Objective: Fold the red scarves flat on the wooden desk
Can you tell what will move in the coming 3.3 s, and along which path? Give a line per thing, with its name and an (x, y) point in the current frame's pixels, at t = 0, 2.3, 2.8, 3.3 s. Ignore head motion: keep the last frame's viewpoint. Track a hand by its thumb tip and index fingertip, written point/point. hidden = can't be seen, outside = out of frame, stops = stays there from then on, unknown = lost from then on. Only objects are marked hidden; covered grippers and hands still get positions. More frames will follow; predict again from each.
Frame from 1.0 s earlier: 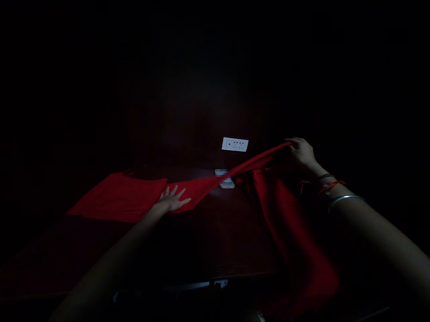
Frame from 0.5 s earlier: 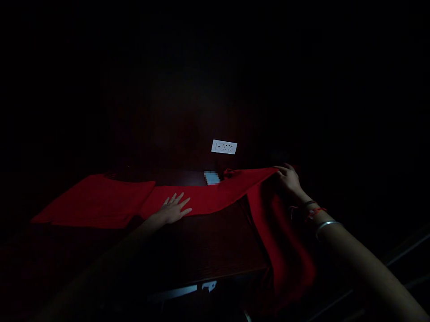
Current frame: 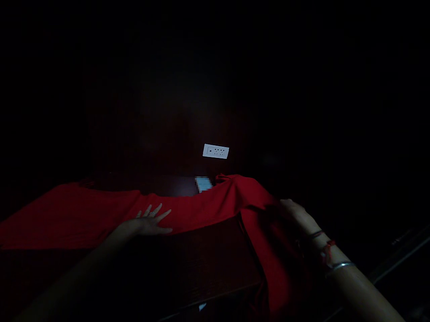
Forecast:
long red scarf: (198, 210) (223, 218) stops
bunched red fringed scarf: (282, 259) (248, 199) (247, 196) (250, 193)
left hand: (173, 230)/(169, 210) (225, 174)/(225, 175) (227, 171)/(229, 164) (240, 158)/(241, 151)
right hand: (279, 204)/(276, 206) (234, 194)/(239, 183) (242, 201)/(248, 185) (238, 193)/(251, 181)

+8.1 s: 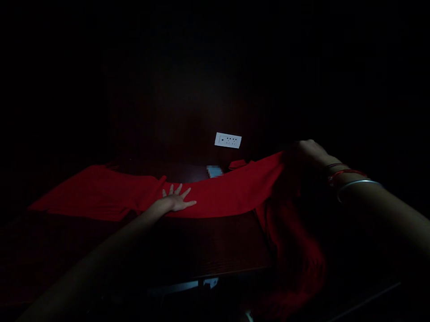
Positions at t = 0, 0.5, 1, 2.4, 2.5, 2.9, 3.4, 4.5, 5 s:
long red scarf: (215, 197) (210, 201) (184, 199) (208, 198) (207, 198) (208, 193) (199, 199) (196, 213) (197, 212)
left hand: (197, 202)/(189, 189) (195, 192)/(189, 181) (156, 182)/(150, 173) (180, 201)/(182, 191) (179, 200)/(182, 191) (179, 200)/(181, 190) (183, 204)/(182, 190) (180, 226)/(180, 227) (177, 213)/(184, 208)
right hand: (289, 154)/(293, 152) (277, 166)/(275, 165) (194, 202)/(194, 191) (268, 178)/(262, 173) (267, 178)/(263, 175) (282, 171)/(282, 169) (224, 186)/(226, 185) (214, 214)/(220, 199) (217, 208)/(219, 199)

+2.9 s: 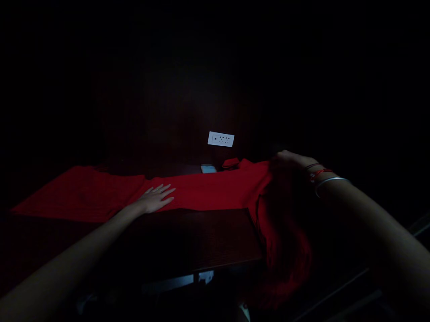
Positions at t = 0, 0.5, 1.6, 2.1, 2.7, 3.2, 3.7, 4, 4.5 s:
long red scarf: (202, 191) (192, 197) (189, 210) (190, 209) (191, 206) (181, 210) (171, 211) stops
left hand: (173, 199)/(174, 189) (176, 202)/(175, 189) (172, 223)/(172, 224) (168, 210)/(176, 205) (166, 208)/(173, 203) (158, 221)/(162, 214) (124, 223)/(137, 219) (139, 227)/(144, 210) (141, 216)/(147, 200)
right hand: (273, 166)/(273, 165) (216, 182)/(218, 182) (207, 211)/(214, 196) (210, 204)/(212, 196) (227, 179)/(228, 173) (210, 202)/(209, 202) (200, 202)/(199, 199) (215, 194)/(215, 185) (201, 194)/(203, 184)

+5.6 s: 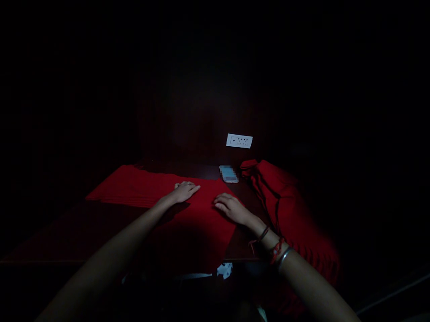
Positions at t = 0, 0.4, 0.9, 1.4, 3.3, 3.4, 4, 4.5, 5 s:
long red scarf: (198, 206) (202, 206) (203, 206) (203, 210) (210, 207) (211, 206) (212, 206) (206, 211) (206, 211)
left hand: (199, 188)/(199, 189) (198, 207)/(199, 198) (186, 236)/(194, 221) (209, 206)/(207, 192) unknown
right hand: (216, 203)/(213, 203) (236, 196)/(233, 191) (229, 194)/(228, 188) (219, 201)/(222, 192) (243, 194)/(242, 192) (243, 193)/(242, 189) (231, 194)/(232, 187) (218, 200)/(221, 188) unknown

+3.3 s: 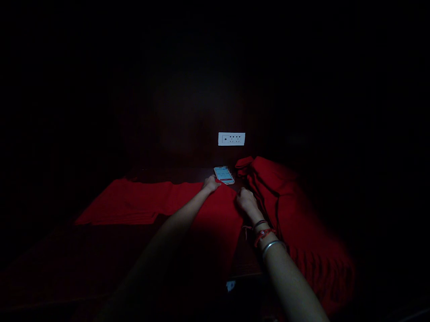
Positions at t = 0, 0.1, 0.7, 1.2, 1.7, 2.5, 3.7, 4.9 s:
right hand: (240, 196)/(240, 194) (240, 195)/(239, 191) (227, 198)/(228, 189) (213, 207)/(216, 193) unknown

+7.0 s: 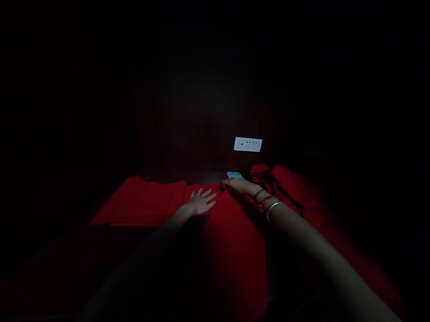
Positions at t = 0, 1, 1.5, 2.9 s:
left hand: (217, 202)/(216, 194) (206, 206)/(204, 203) (211, 211)/(212, 201) (215, 218)/(210, 202)
right hand: (229, 188)/(226, 190) (234, 201)/(233, 193) (238, 201)/(238, 192) (228, 212)/(229, 200)

